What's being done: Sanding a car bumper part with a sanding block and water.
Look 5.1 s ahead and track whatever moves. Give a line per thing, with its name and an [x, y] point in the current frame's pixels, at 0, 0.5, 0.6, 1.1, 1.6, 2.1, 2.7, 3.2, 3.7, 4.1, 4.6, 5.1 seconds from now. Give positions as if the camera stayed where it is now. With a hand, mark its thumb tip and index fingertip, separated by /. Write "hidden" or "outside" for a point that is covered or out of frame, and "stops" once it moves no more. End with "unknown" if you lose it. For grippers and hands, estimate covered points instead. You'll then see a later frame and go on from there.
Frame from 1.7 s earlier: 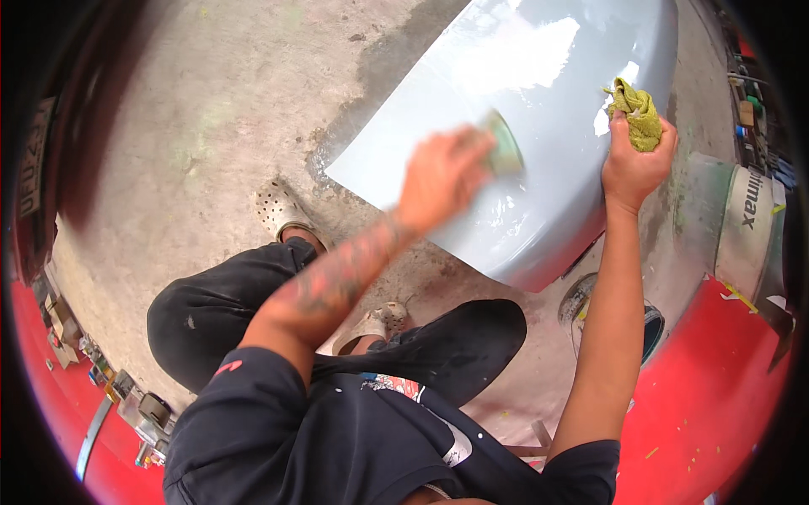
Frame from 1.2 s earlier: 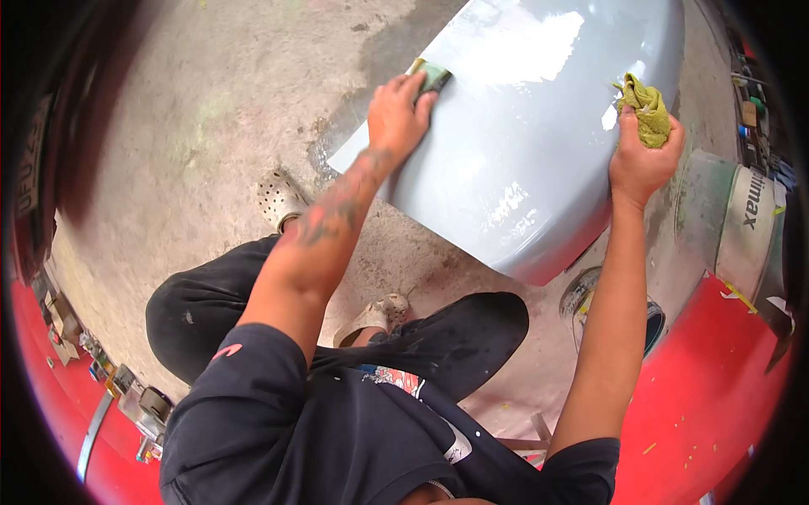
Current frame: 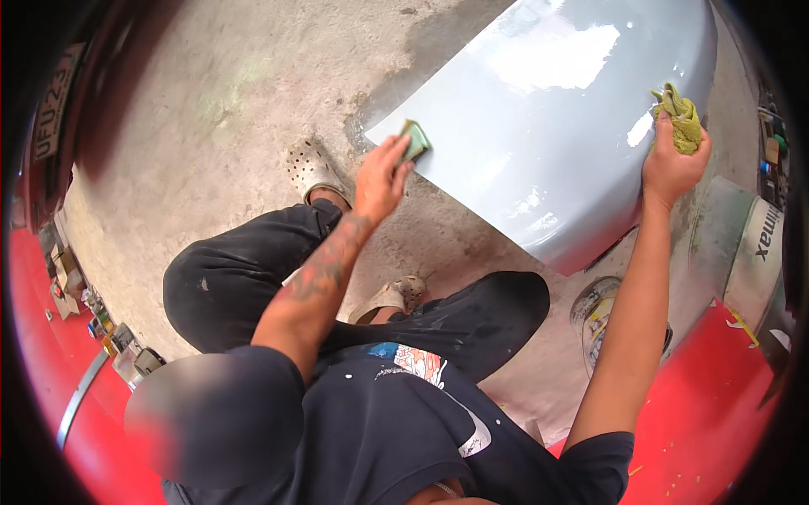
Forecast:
green sanding block with black sandpaper: [413, 140] [461, 155] [412, 120] [543, 202] [553, 142] [588, 85] [568, 23] [537, 36] [512, 72] [478, 56] [521, 14] [522, 5]
left hand: [410, 164]/[409, 138] [454, 185]/[461, 151] [415, 147]/[410, 117] [533, 225]/[554, 190] [532, 166]/[553, 141] [569, 103]/[584, 80] [562, 38]/[562, 20] [532, 57]/[533, 36] [502, 98]/[506, 72] [471, 75]/[470, 52] [513, 30]/[513, 14] [518, 16]/[515, 1]

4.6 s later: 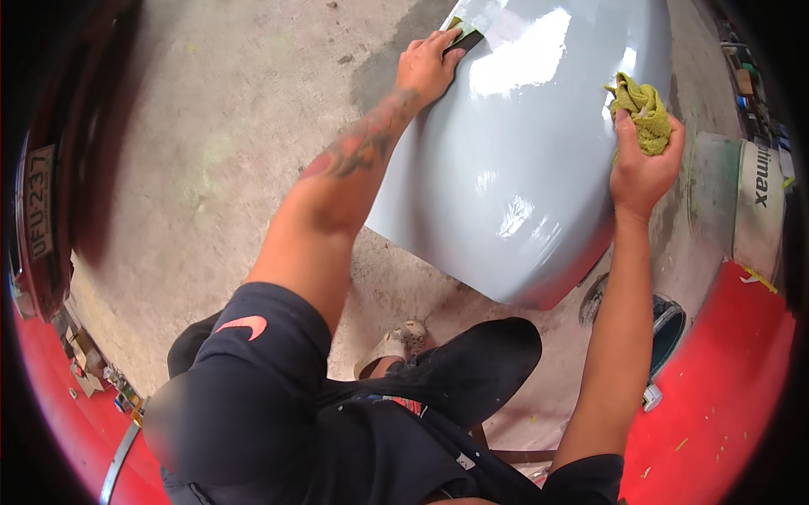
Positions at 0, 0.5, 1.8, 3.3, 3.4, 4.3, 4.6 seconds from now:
green sanding block with black sandpaper: [461, 35] [461, 25] [412, 145] [395, 131] [395, 130] [506, 92] [528, 157]
left hand: [457, 56]/[454, 37] [459, 39]/[453, 23] [409, 170]/[405, 142] [410, 180]/[407, 152] [405, 170]/[401, 143] [501, 141]/[507, 111] [516, 193]/[527, 161]

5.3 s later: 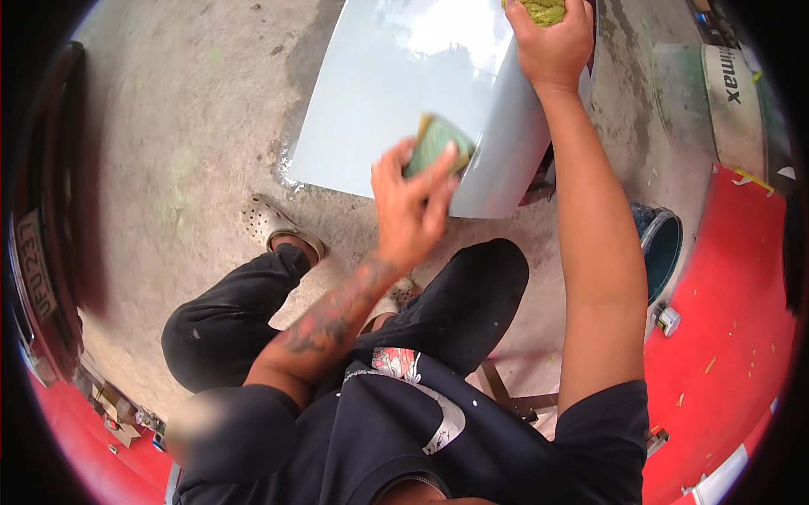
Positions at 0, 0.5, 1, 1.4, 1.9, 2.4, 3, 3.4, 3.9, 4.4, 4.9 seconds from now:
green sanding block with black sandpaper: [440, 148] [419, 29] [478, 119] [470, 121] outside [446, 188] [533, 9] [471, 53] [428, 33] [342, 84] [341, 160]
yellow cloth: [540, 10] outside [581, 28] [584, 39] [598, 39] [598, 39] [601, 41] [595, 33] [572, 18] [553, 6] [568, 39]
left hand: [447, 176]/[449, 144] [435, 68]/[438, 41] [464, 155]/[486, 126] [450, 167]/[477, 146] outside [434, 194]/[465, 172] [505, 29]/[527, 20] [444, 77]/[461, 55] [412, 60]/[421, 36] [349, 108]/[344, 85] [341, 170]/[328, 138]
right hand: [516, 1]/outside outside [572, 7]/[595, 9] [588, 17]/[606, 14] [597, 29]/[606, 30] [601, 32]/[610, 31] [596, 29]/[607, 27] [590, 24]/[604, 22] [558, 9]/[580, 12] [532, 7]/[568, 9] [548, 38]/[578, 42]

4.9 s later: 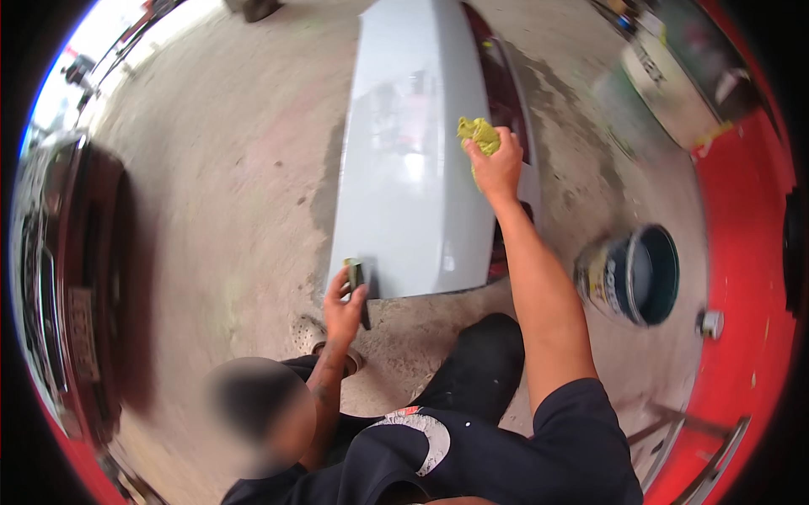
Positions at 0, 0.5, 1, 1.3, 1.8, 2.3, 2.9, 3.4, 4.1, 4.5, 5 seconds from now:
green sanding block with black sandpaper: [355, 283] [331, 308] [258, 309] [238, 285] [274, 239] [267, 213] [254, 216] [305, 137] [338, 73] [332, 74] [294, 85]
yellow cloth: [479, 135] [627, 277] [611, 289] [608, 306] [568, 363] [576, 379] [587, 333] [596, 268] [439, 209] [430, 173] [434, 81]
dark teal water bucket: [629, 275] [629, 275] [631, 270] [621, 280] [588, 335] [577, 345] stops
left hand: [357, 290]/[342, 268] [325, 298]/[314, 280] [248, 299]/[243, 279] [222, 273]/[229, 255] [256, 222]/[279, 215] [244, 205]/[271, 195] [236, 199]/[257, 197] [293, 113]/[308, 115] [334, 58]/[344, 64] [326, 61]/[336, 66] [286, 93]/[298, 80]
right hand: [465, 143]/[487, 133] [613, 275]/[635, 272] [607, 289]/[623, 273] [597, 307]/[611, 298] [554, 369]/[568, 364] [567, 355]/[566, 360] [536, 346]/[533, 339] [626, 249]/[609, 236] [404, 235]/[422, 210] [398, 181]/[431, 150] [405, 104]/[444, 74]

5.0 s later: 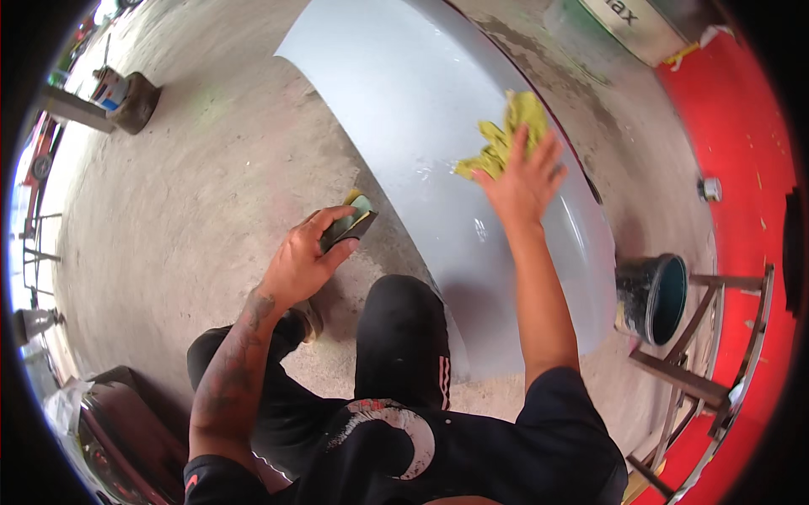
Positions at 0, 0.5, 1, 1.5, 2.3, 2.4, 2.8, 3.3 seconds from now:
green sanding block with black sandpaper: [350, 222] [301, 80] [348, 68] [404, 92] [413, 46] [401, 43] [379, 57] [429, 169]
yellow cloth: [508, 136] [436, 40] [421, 181] [500, 105] [503, 100] [501, 96] [504, 97] [504, 209]
left hand: [351, 240]/[348, 210] [314, 83]/[303, 68] [354, 70]/[341, 61] [408, 123]/[400, 101] [415, 73]/[412, 51] [412, 74]/[403, 55] [391, 82]/[383, 63] [423, 160]/[422, 120]
right hand: [479, 172]/[520, 126] [433, 63]/[438, 36] [431, 205]/[420, 179] [506, 131]/[509, 107] [501, 115]/[515, 97] [500, 114]/[514, 96] [502, 113]/[516, 90] [490, 239]/[502, 214]

